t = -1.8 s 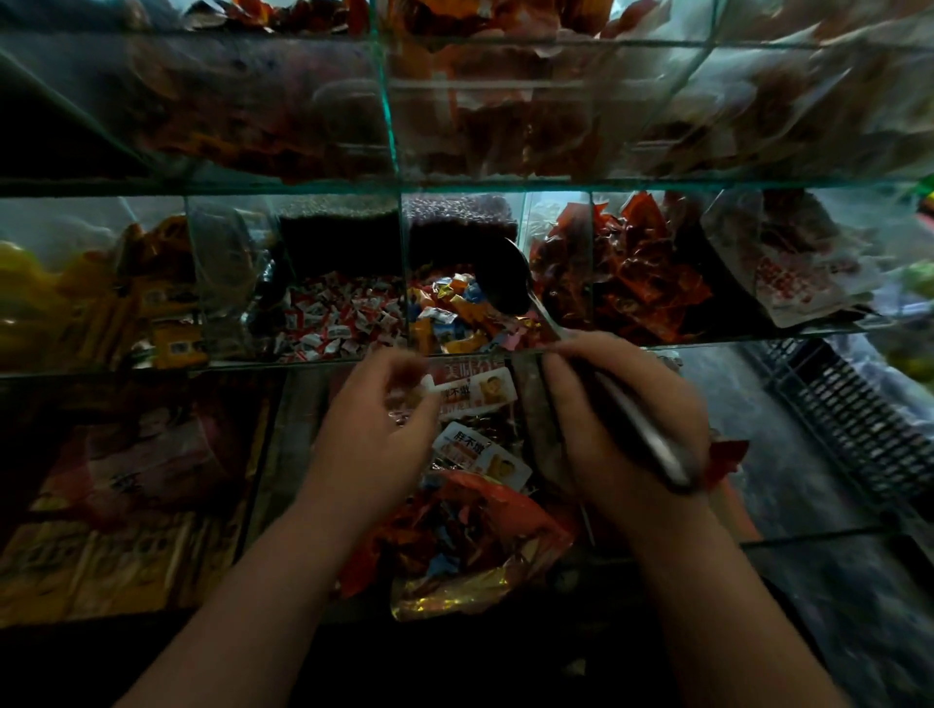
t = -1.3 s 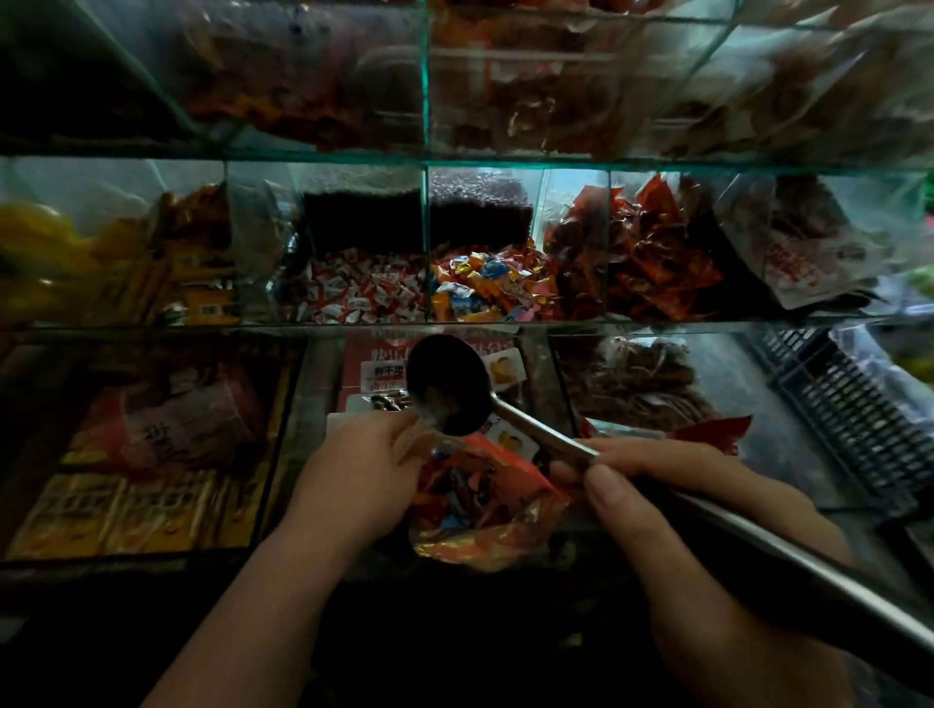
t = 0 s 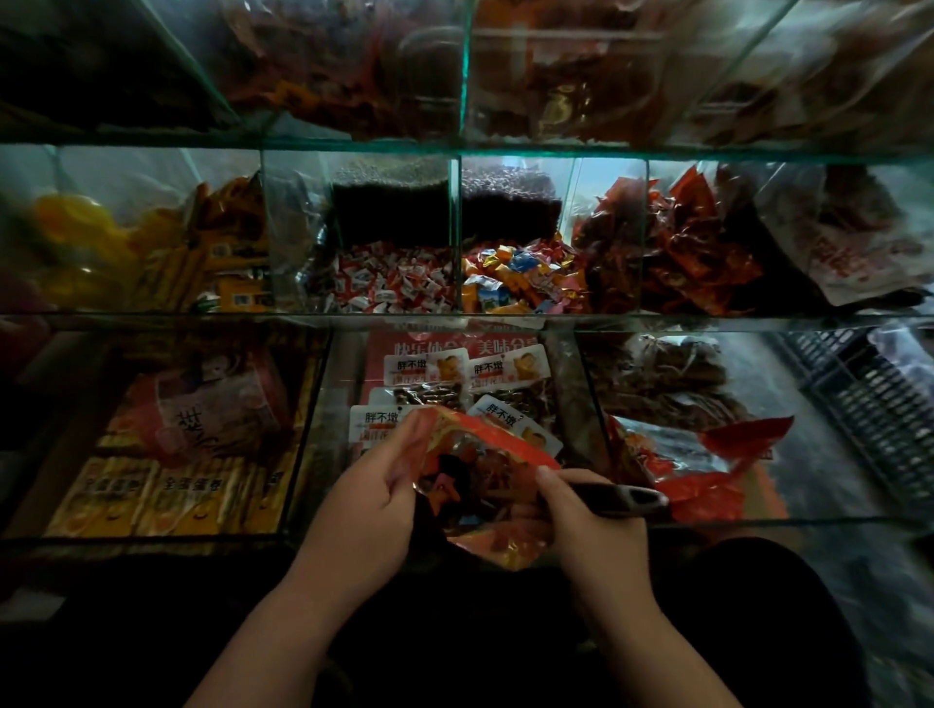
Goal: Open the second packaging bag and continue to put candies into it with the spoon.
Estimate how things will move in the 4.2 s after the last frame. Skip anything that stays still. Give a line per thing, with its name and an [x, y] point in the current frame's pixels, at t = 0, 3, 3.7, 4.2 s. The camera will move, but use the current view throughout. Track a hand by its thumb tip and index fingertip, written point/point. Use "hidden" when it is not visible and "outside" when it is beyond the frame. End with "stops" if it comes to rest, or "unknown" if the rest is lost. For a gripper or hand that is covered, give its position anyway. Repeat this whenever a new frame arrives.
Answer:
metal ladle with black handle: [591, 498] [565, 529] [597, 492] [620, 492]
left hand: [403, 467]/[428, 400] [419, 460]/[449, 424] [428, 452]/[436, 388] [414, 468]/[433, 385]
right hand: [538, 467]/[530, 479] [528, 528]/[514, 514] [561, 451]/[548, 464] [626, 456]/[621, 473]

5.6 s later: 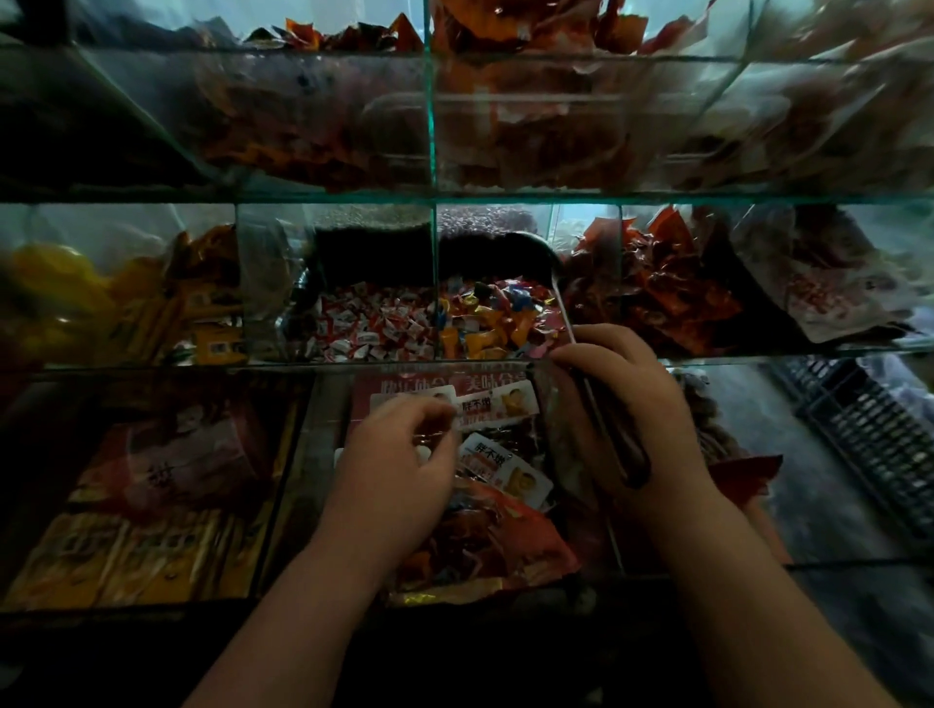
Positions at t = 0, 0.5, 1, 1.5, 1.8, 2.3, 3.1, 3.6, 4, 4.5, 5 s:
metal ladle with black handle: [576, 358] [539, 458] [502, 557] [559, 552] [566, 547] [631, 548] [649, 491] [667, 334] [593, 329] [667, 497] [480, 560]
orange plastic candy bag: [482, 543] [477, 546] [442, 541] [452, 532] [452, 541] [463, 549] [468, 547] [468, 547] [468, 547] [468, 547] [418, 534]
left hand: [458, 427]/[463, 414] [442, 511]/[429, 507] [391, 520]/[439, 411] [394, 541]/[422, 432] [382, 533]/[416, 428] [460, 532]/[439, 470] [475, 424]/[438, 364] [549, 280]/[476, 213] [453, 305]/[457, 339] [444, 419]/[444, 405] [377, 529]/[382, 443]

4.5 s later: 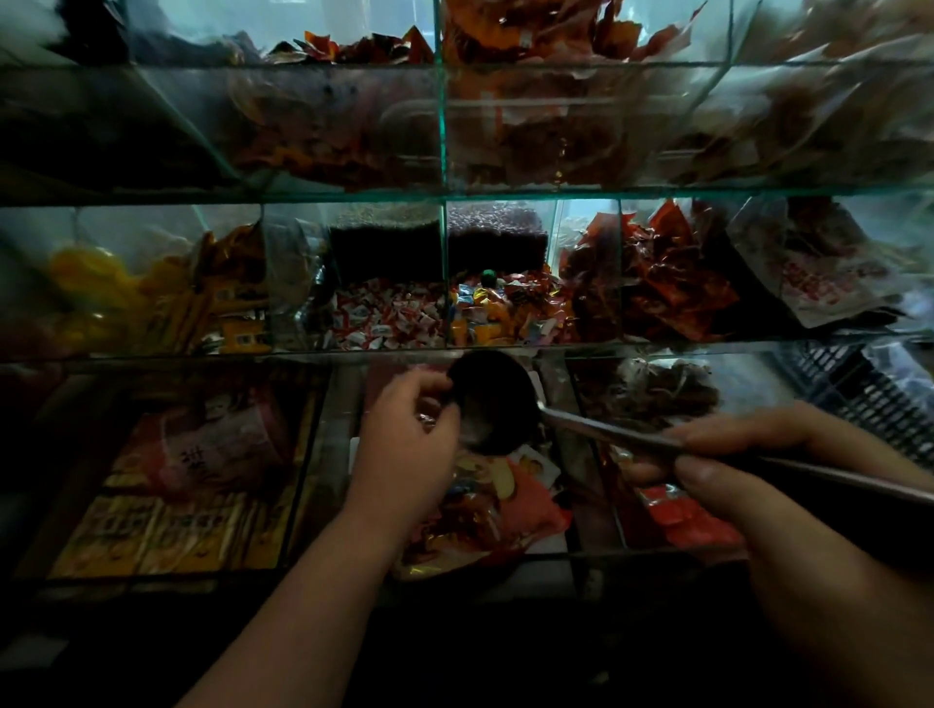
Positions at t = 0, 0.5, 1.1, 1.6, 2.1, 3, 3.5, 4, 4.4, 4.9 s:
metal ladle with black handle: [649, 442] [490, 525] [581, 506] [619, 499] [665, 485] [557, 310] [532, 412] [502, 535] [475, 518] [486, 509]
orange plastic candy bag: [482, 514] [431, 502] [444, 496] [469, 501] [480, 505] [480, 505] [480, 505] [441, 512] [435, 499] [433, 497]
left hand: [455, 397]/[455, 384] [394, 501]/[398, 422] [396, 480]/[379, 450] [466, 490]/[466, 474] [495, 450]/[470, 393] [495, 322]/[480, 281] [435, 444]/[432, 446] [400, 504]/[426, 430] [392, 512]/[405, 419] [398, 508]/[410, 423]
right hand: [643, 475]/[705, 600] [471, 537]/[460, 523] [535, 476]/[528, 486] [624, 464]/[620, 474] [688, 469]/[700, 493] [549, 347]/[539, 322] unknown

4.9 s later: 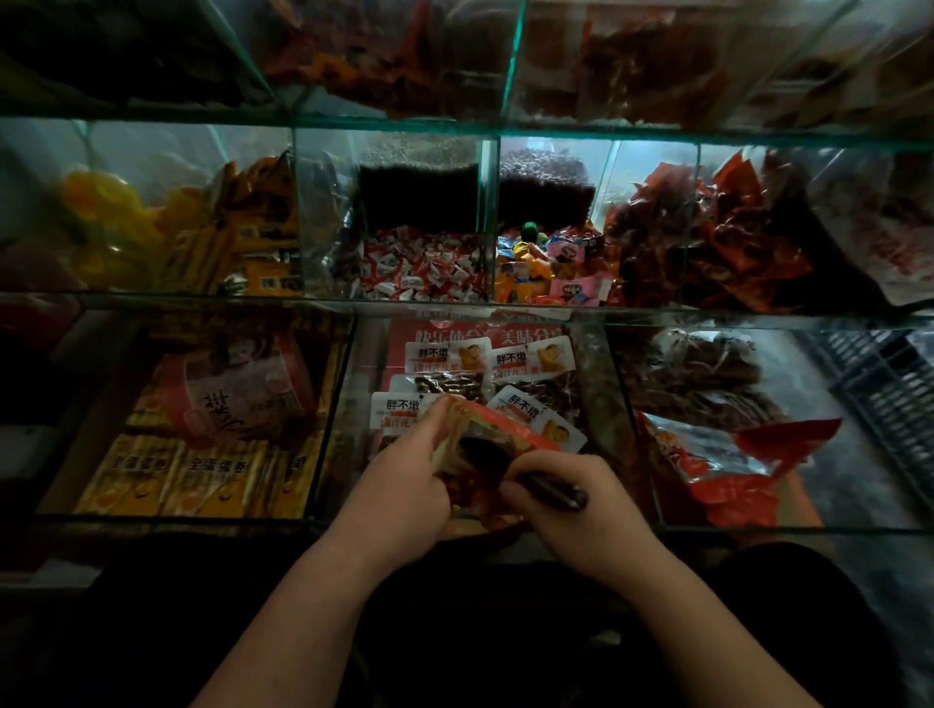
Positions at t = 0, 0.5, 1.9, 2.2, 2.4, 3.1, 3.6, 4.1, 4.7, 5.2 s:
metal ladle with black handle: [528, 479] [539, 481] [702, 503] [727, 505] [765, 503] [689, 263] [784, 327] [689, 515] [540, 463] [608, 479]
orange plastic candy bag: [482, 464] [487, 468] [509, 462] [544, 478] [544, 478] [544, 478] [544, 478] [493, 482] [471, 483] [485, 479]
left hand: [433, 471]/[449, 383] [435, 468]/[443, 380] [520, 462]/[485, 404] [522, 451]/[489, 410] [522, 437]/[493, 393] [580, 235]/[556, 195] [562, 293]/[543, 235] [436, 462]/[426, 420] [402, 460]/[414, 444] [380, 454]/[400, 445]
right hand: [505, 490]/[504, 486] [508, 486]/[509, 491] [703, 461]/[700, 475] [689, 487]/[719, 501] [699, 497]/[745, 491] [664, 251]/[669, 247] [729, 298]/[732, 295] [601, 510]/[620, 523] [501, 432]/[500, 438] [562, 439]/[552, 453]

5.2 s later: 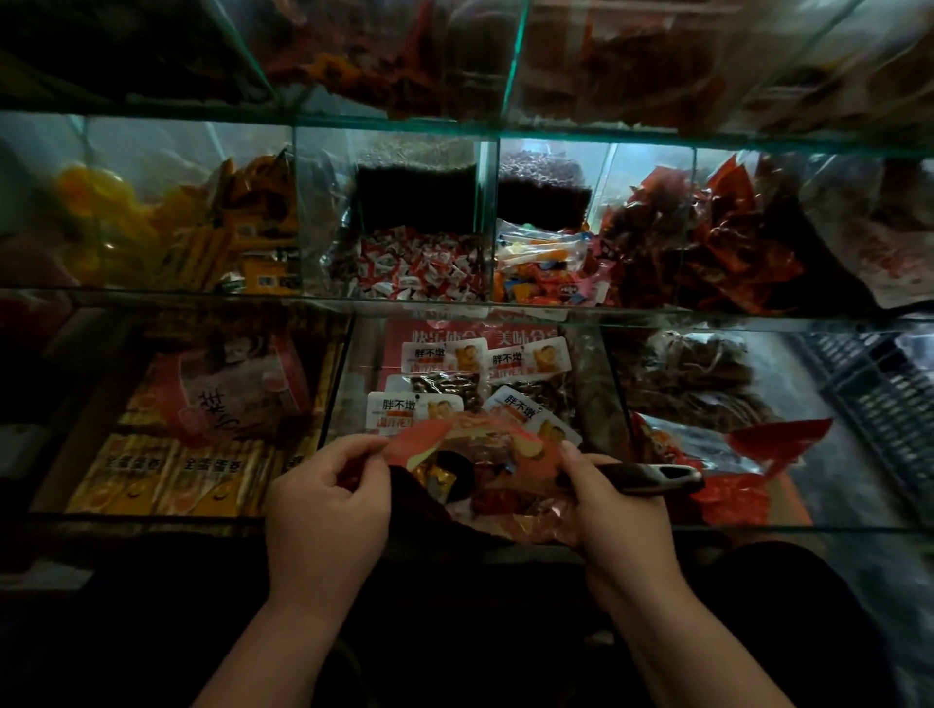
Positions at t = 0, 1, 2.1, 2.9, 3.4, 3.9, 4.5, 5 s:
metal ladle with black handle: [606, 477] [540, 482] [712, 490] [729, 255] [756, 345] [593, 495] [519, 494] [565, 478]
orange plastic candy bag: [485, 477] [462, 470] [503, 475] [503, 475] [503, 475] [478, 482] [457, 464] [473, 474]
left hand: [379, 452]/[399, 443] [383, 461]/[405, 450] [547, 437]/[501, 378] [595, 213]/[575, 180] [525, 310]/[534, 298] [419, 467]/[429, 434] [398, 462]/[417, 418] [397, 465]/[415, 444]
right hand: [560, 438]/[551, 452] [496, 451]/[491, 466] [722, 442]/[709, 469] [713, 237]/[721, 229] [710, 324]/[696, 319] [541, 494]/[543, 503] [480, 475]/[474, 488] [524, 451]/[516, 476]

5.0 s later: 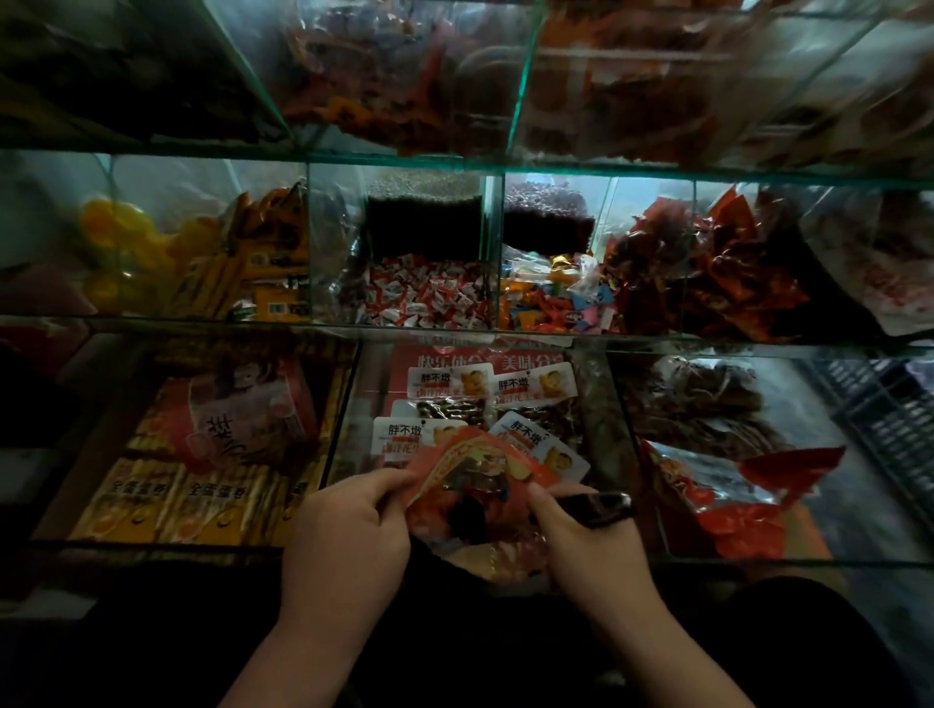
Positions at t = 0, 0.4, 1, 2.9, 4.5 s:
metal ladle with black handle: [572, 508] [616, 518] [593, 525] [787, 449] [534, 528]
orange plastic candy bag: [479, 504] [482, 502] [476, 503] [548, 521] [458, 516]
left hand: [402, 493]/[420, 473] [393, 489]/[412, 467] [390, 492]/[412, 469] [537, 362]/[526, 320] [388, 500]/[413, 471]
right hand: [530, 480]/[522, 505] [562, 474]/[554, 480] [539, 489]/[529, 507] [785, 409]/[796, 446] [500, 525]/[500, 522]

